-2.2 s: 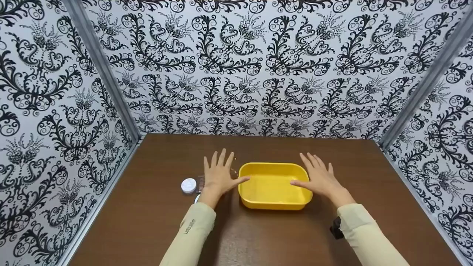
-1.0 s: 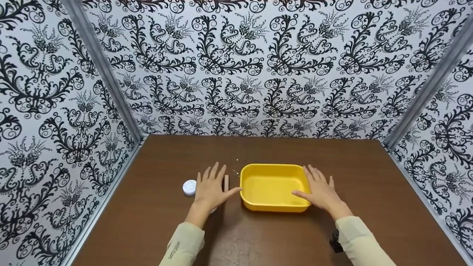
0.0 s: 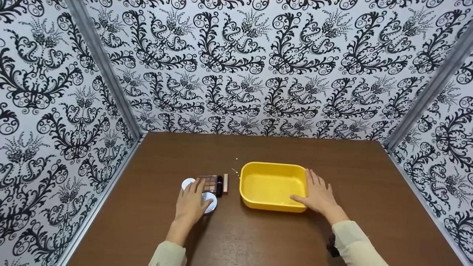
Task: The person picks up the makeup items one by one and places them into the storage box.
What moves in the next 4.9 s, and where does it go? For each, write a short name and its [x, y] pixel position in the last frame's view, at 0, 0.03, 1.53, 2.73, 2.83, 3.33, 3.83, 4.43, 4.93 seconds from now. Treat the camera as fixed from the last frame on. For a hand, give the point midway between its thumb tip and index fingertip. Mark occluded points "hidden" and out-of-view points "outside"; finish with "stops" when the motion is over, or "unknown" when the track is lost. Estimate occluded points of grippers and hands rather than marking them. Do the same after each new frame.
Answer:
flat round white compact: [208, 202] [208, 202] [209, 200] [214, 204] [215, 201] [229, 181] [245, 182] [259, 182] [273, 184]
left hand: [210, 191] [209, 192] [210, 203] [213, 199] [215, 195] [228, 174] [245, 174] [256, 176] [270, 180]

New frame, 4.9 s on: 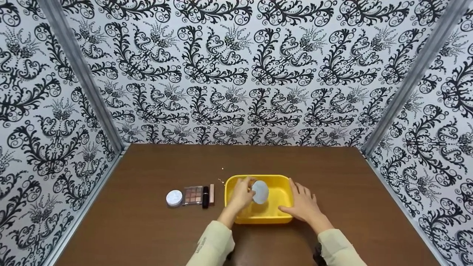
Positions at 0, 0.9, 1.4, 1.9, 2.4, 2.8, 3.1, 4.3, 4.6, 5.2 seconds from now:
flat round white compact: [259, 192] [268, 197] [272, 197] [275, 196] stops
left hand: [257, 188] [262, 197] [267, 196] [269, 195] [273, 194] [276, 195] [275, 191] [226, 176] [216, 177] [199, 178]

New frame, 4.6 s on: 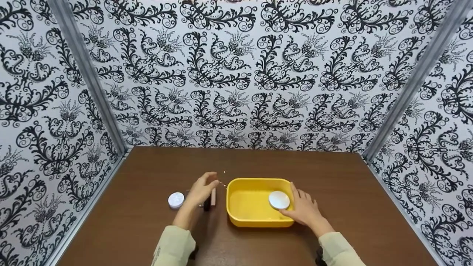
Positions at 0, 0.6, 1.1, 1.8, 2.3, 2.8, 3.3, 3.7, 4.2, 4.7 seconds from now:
left hand: [218, 180] [202, 181] [189, 183] [178, 193] [175, 200] stops

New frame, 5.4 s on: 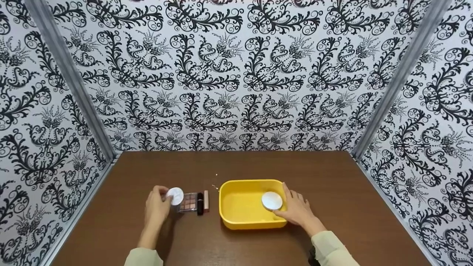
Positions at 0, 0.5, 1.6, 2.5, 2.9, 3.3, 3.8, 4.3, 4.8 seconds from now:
small white-lidded jar: [174, 197] [190, 189] [218, 190] [233, 197] [239, 201] [245, 204] [249, 208] stops
left hand: [170, 195] [186, 188] [214, 189] [230, 195] [236, 199] [242, 202] [246, 207] stops

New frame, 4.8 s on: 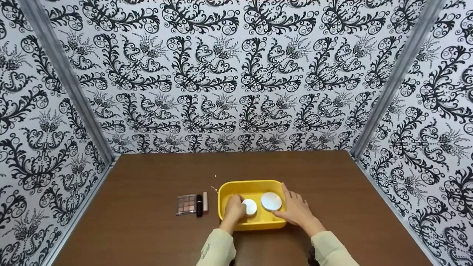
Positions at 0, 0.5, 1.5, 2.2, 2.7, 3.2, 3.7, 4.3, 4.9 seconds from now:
small white-lidded jar: [249, 208] [252, 206] [254, 200] stops
left hand: [245, 207] [248, 205] [261, 203] [260, 199] [249, 189] [229, 182] [213, 187] [206, 194] [203, 204]

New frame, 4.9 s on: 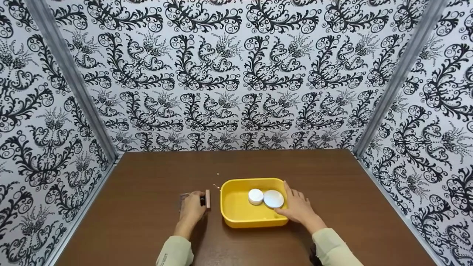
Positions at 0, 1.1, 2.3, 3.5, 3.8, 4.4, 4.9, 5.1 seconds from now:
black lipstick tube: [202, 202] [202, 200] [203, 189] [247, 196] [254, 204] [259, 215] [261, 217] [262, 218]
left hand: [206, 202] [204, 207] [200, 195] [241, 198] [248, 205] [251, 213] unknown

